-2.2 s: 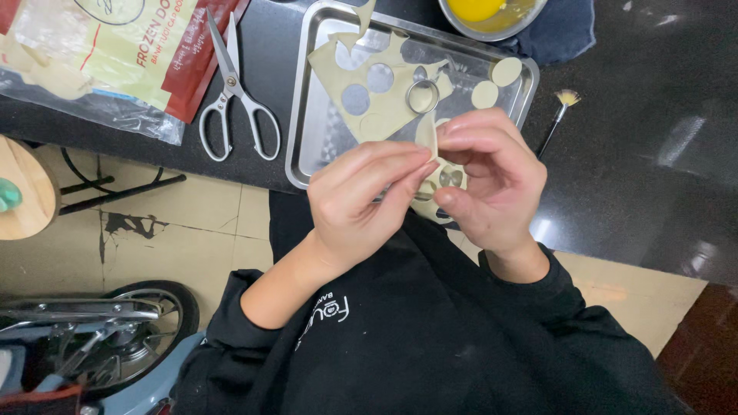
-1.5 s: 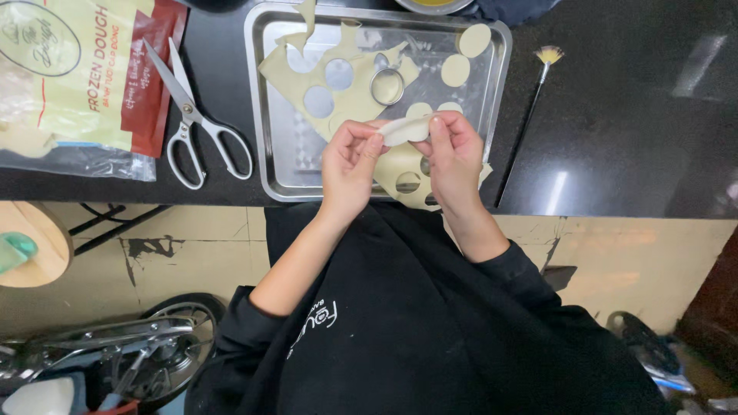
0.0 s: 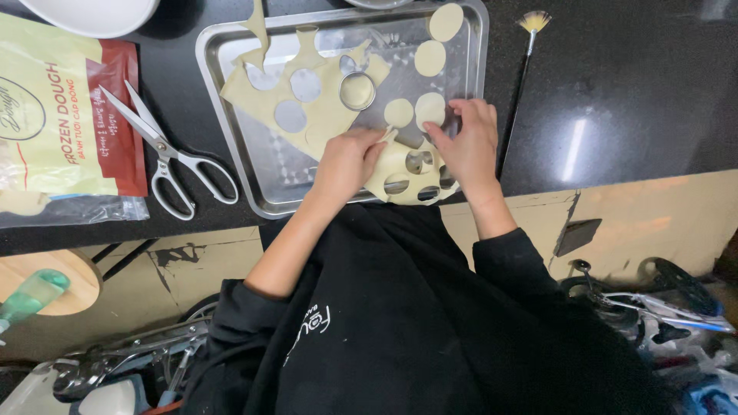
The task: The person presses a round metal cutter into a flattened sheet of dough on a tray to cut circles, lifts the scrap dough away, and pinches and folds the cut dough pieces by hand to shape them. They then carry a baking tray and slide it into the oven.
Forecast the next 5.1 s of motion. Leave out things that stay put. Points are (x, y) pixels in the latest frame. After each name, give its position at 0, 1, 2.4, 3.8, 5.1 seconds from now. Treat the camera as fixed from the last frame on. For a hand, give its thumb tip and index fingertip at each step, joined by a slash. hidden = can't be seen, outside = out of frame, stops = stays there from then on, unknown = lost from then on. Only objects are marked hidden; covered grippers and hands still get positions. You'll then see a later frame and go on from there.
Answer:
stack of dough circles: (430, 111) (429, 109) (398, 147) (402, 132) (419, 170)
left hand: (384, 147)/(387, 135) (391, 155)/(383, 150) (372, 166)/(377, 154) (374, 153)/(369, 130) (373, 211)/(371, 189)
right hand: (430, 127)/(446, 112) (430, 126)/(431, 103) (410, 144)/(405, 137) (408, 152)/(400, 139) (391, 197)/(399, 184)

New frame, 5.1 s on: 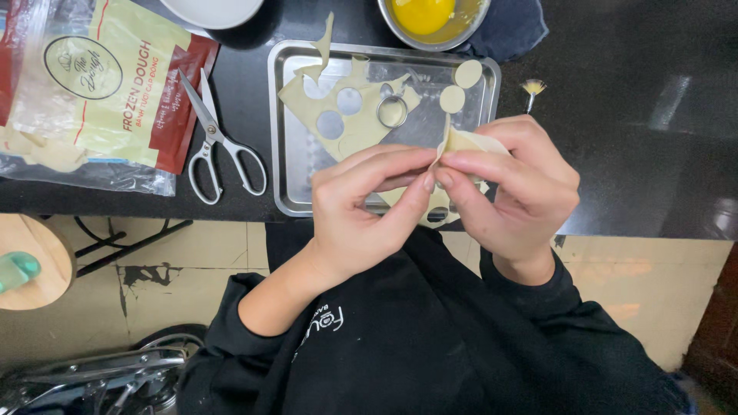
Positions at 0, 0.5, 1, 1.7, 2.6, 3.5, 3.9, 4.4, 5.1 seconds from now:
frozen dough bag: (110, 86) (110, 86) (110, 86) (110, 86) (110, 86) (110, 86) (133, 78) outside (136, 129)
stack of dough circles: (467, 143) (456, 155) (460, 165) (461, 148) (462, 117) (353, 147) (216, 185) (264, 142) hidden
left hand: (422, 176)/(426, 155) (419, 171)/(426, 156) (427, 183)/(431, 170) (428, 181)/(422, 166) (394, 146)/(393, 132) (202, 127)/(195, 118) (70, 62)/(50, 57) (3, 112)/outside (142, 154)/(117, 155)
right hand: (436, 170)/(451, 151) (434, 168)/(445, 156) (442, 188)/(452, 169) (464, 160)/(467, 158) (464, 114)/(462, 119) (345, 147)/(342, 122) (221, 191)/(218, 184) (266, 143)/(269, 136) (313, 119)/(316, 111)

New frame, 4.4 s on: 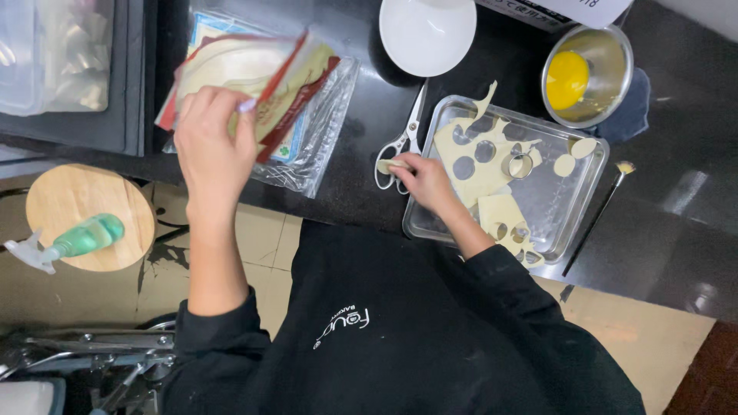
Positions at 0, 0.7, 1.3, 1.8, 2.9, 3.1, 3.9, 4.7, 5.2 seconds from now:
frozen dough bag: (254, 90) (338, 144) (339, 108) (325, 110) (325, 110) (325, 110) hidden hidden hidden
single dough circle: (564, 166) (564, 166) (557, 169) (547, 198) (317, 315) (163, 387) outside outside outside
left hand: (248, 110)/(246, 106) (343, 168)/(328, 165) (348, 91)/(342, 61) (535, 205)/(531, 198) (313, 317)/(289, 295) (165, 390)/(162, 382) outside outside outside
right hand: (394, 168)/(396, 162) (470, 164)/(472, 157) (555, 162)/(567, 159) (552, 204)/(571, 196) (337, 287)/(329, 288) (182, 372)/(172, 367) outside outside outside

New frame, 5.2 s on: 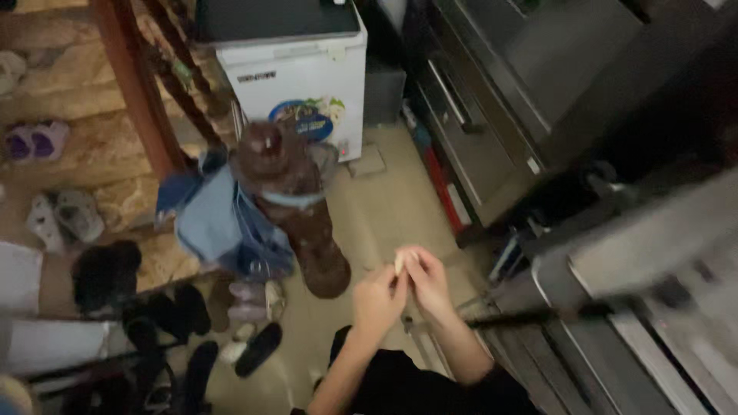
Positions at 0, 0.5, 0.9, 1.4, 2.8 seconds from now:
single dough circle: (399, 264) (426, 115) (524, 15) hidden hidden
black baking tray: (277, 18) (277, 18) (277, 18) (278, 19) outside
steel oven door: (553, 46) (553, 46) (555, 37) (525, 83) (485, 64)
left hand: (409, 276)/(404, 275) (374, 195)/(374, 199) (338, 162)/(340, 171) (289, 45)/(292, 53) (318, 28)/(322, 28)
right hand: (411, 256)/(402, 257) (429, 87)/(429, 101) outside (516, 51)/(510, 50) (431, 83)/(430, 90)

